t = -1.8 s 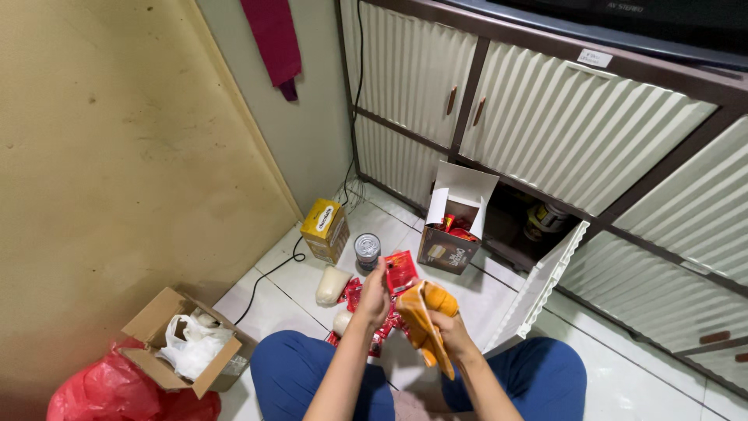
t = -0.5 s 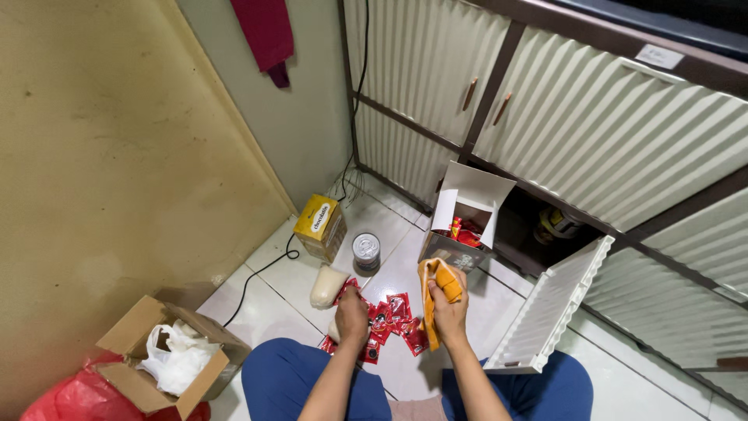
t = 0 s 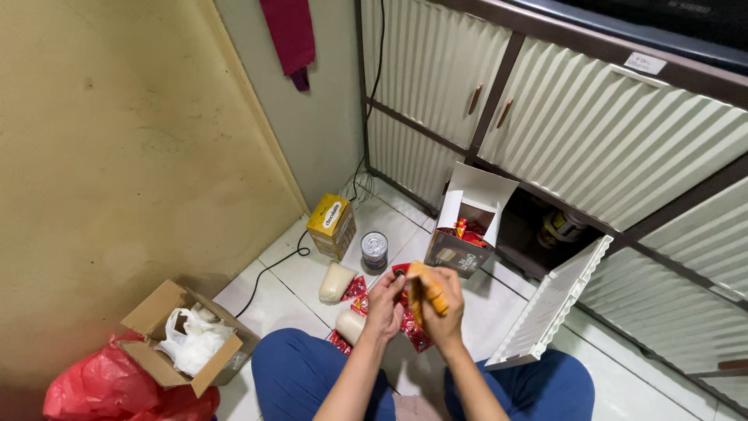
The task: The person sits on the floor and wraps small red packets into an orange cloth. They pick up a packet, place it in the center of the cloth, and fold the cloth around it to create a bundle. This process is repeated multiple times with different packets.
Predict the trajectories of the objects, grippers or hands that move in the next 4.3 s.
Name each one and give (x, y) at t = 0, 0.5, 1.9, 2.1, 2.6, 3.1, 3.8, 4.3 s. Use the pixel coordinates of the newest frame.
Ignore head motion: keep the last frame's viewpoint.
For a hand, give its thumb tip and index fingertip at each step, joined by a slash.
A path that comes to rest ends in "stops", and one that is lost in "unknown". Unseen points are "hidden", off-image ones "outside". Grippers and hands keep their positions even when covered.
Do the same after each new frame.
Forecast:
orange cloth: (425, 290) (404, 293) (391, 305) (410, 283) (395, 321) (396, 322) (394, 301) (393, 312)
left hand: (398, 277)/(400, 271) (370, 278)/(409, 266) (348, 294)/(407, 269) (350, 297)/(411, 272) (326, 286)/(392, 261) (328, 287)/(399, 270) (350, 292)/(407, 272) (343, 293)/(408, 276)
right hand: (425, 289)/(425, 271) (395, 299)/(404, 274) (388, 309)/(391, 284) (404, 288)/(413, 261) (386, 332)/(393, 302) (389, 332)/(394, 305) (387, 308)/(389, 283) (394, 316)/(392, 290)

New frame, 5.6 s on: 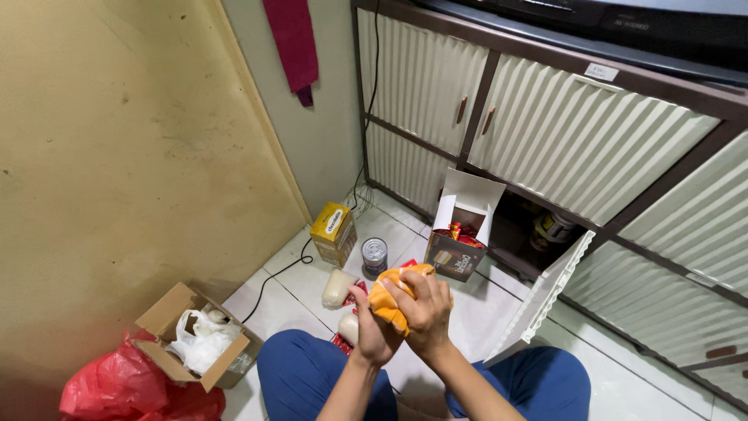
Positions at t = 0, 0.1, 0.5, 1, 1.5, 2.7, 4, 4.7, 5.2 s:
orange cloth: (392, 295) (392, 291) (407, 287) (395, 291) (389, 310) (402, 310) (375, 313) (377, 333) (396, 307)
small red packet: (408, 265) (404, 267) (386, 272) (385, 272) (384, 273) (376, 283) hidden (377, 287) (372, 292)
left hand: (349, 287)/(408, 270) (351, 290)/(407, 272) (332, 285)/(398, 258) (352, 288)/(408, 271) (327, 283)/(392, 260) (336, 264)/(379, 243) (377, 279)/(406, 258) (358, 270)/(388, 249) (359, 274)/(381, 258)
right hand: (388, 302)/(387, 277) (388, 298)/(388, 272) (398, 296)/(407, 268) (389, 298)/(393, 270) (383, 317)/(385, 291) (388, 320)/(395, 293) (373, 320)/(370, 296) (371, 348)/(373, 314) (393, 312)/(394, 288)

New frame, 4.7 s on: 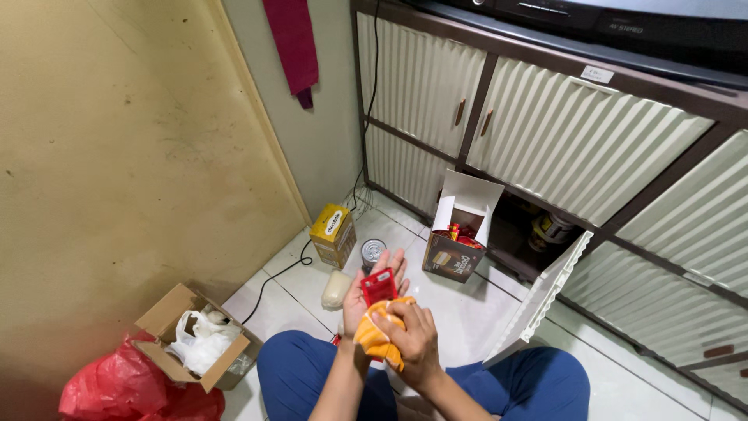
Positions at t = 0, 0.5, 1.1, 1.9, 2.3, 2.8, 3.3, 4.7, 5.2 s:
orange cloth: (379, 332) (397, 307) (414, 336) (452, 266) (447, 276) (446, 284) (393, 303) (393, 300) (385, 302)
small red packet: (379, 288) (374, 293) (395, 281) (467, 228) (459, 237) (459, 237) (459, 237) hidden hidden
small red packet: hidden hidden hidden (402, 310) (403, 308) (398, 305) (406, 269) (405, 264) (397, 264)
left hand: (360, 270)/(390, 250) (361, 274)/(383, 259) (384, 273)/(378, 255) (383, 278)/(380, 272) (407, 308)/(396, 298) (401, 316)/(395, 303) (372, 279)/(400, 264) (357, 279)/(402, 264) (341, 286)/(395, 267)
right hand: (373, 347)/(375, 313) (394, 312)/(395, 288) (398, 338)/(401, 300) (451, 263)/(465, 237) (444, 272)/(464, 246) (444, 279)/(457, 257) (392, 308)/(395, 287) (384, 306)/(392, 280) (378, 309)/(383, 283)

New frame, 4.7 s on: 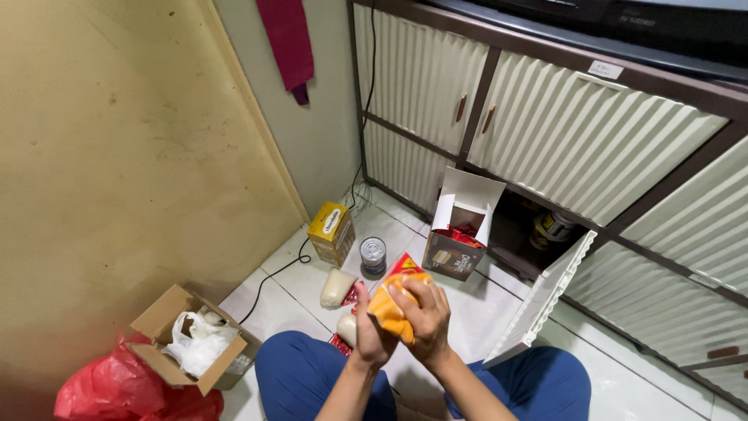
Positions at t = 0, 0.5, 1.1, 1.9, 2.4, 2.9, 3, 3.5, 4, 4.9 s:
orange cloth: (393, 306) (384, 308) (384, 302) (424, 268) (405, 290) (377, 313) (382, 316) (393, 288) (389, 298) (399, 299)
small red packet: (404, 269) (396, 269) (390, 271) (392, 292) (382, 274) (401, 275) (387, 276) (392, 272) (395, 269) (380, 282)
left hand: (356, 284)/(402, 267) (339, 290)/(394, 270) (339, 295)/(387, 271) (387, 288)/(386, 278) (359, 271)/(383, 251) (333, 288)/(401, 264) (318, 287)/(384, 256) (343, 297)/(400, 275) (340, 295)/(397, 275) (339, 284)/(384, 261)
right hand: (383, 313)/(391, 285) (377, 316)/(382, 289) (378, 311)/(381, 285) (409, 267)/(422, 249) (392, 300)/(402, 271) (375, 321)/(374, 295) (378, 327)/(378, 299) (384, 301)/(390, 272) (380, 308)/(387, 280) (391, 306)/(398, 281)

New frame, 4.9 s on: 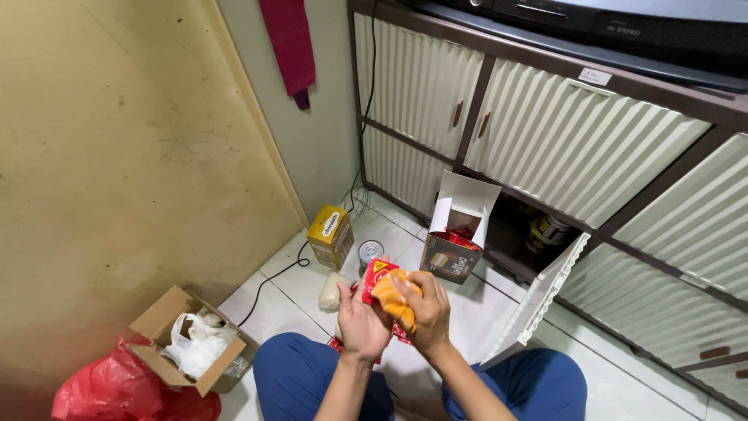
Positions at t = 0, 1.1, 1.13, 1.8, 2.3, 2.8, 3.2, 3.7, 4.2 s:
orange cloth: (396, 297) (395, 282) (394, 287) (430, 280) (399, 303) (384, 319) (383, 314) (380, 311) (376, 313)
small red packet: (378, 280) hidden hidden (392, 288) (389, 276) stops
left hand: (337, 282)/(381, 260) (347, 297)/(400, 278) (345, 296)/(398, 277) (385, 283)/(389, 268) (363, 277)/(390, 258) (335, 281)/(389, 254) (341, 291)/(389, 260) (338, 294)/(384, 262) (335, 290)/(388, 260)
right hand: (388, 303)/(395, 278) (386, 291)/(395, 263) (385, 295)/(393, 267) (425, 273)/(420, 258) (391, 310)/(393, 284) (376, 333)/(378, 301) (375, 324)/(379, 295) (370, 321)/(376, 294) (368, 323)/(370, 296)

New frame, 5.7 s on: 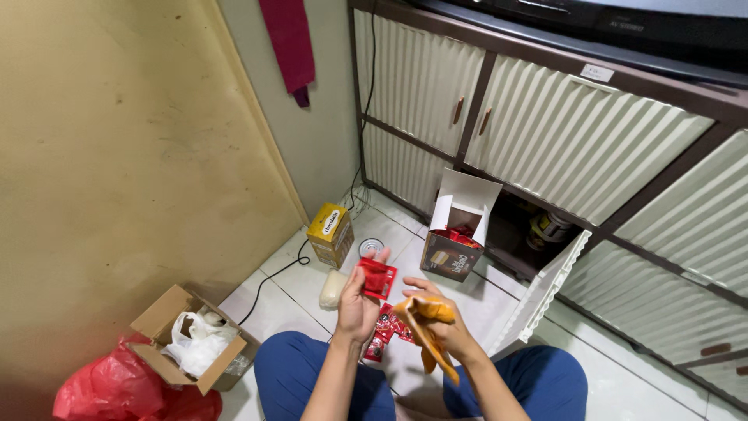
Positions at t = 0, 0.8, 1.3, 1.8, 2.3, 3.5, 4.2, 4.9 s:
orange cloth: (428, 327) (444, 265) (423, 289) (427, 288) (386, 314) (396, 295) (429, 277) (402, 301)
small red packet: (376, 278) (427, 250) (455, 234) (455, 234) (455, 234) hidden hidden hidden
small red packet: (389, 319) (389, 319) (385, 309) (378, 293) (387, 274) hidden (389, 296) (380, 282)
left hand: (358, 266)/(374, 252) (373, 289)/(370, 284) (392, 324)/(377, 310) (383, 296)/(380, 284) (333, 282)/(392, 264) (339, 289)/(399, 269) (367, 280)/(380, 261) (366, 275)/(384, 256)
right hand: (421, 319)/(405, 295) (443, 258)/(458, 232) (422, 278)/(426, 257) (425, 277)/(427, 263) (370, 312)/(378, 283) (383, 287)/(396, 273) (424, 262)/(429, 248) (387, 297)/(398, 280)

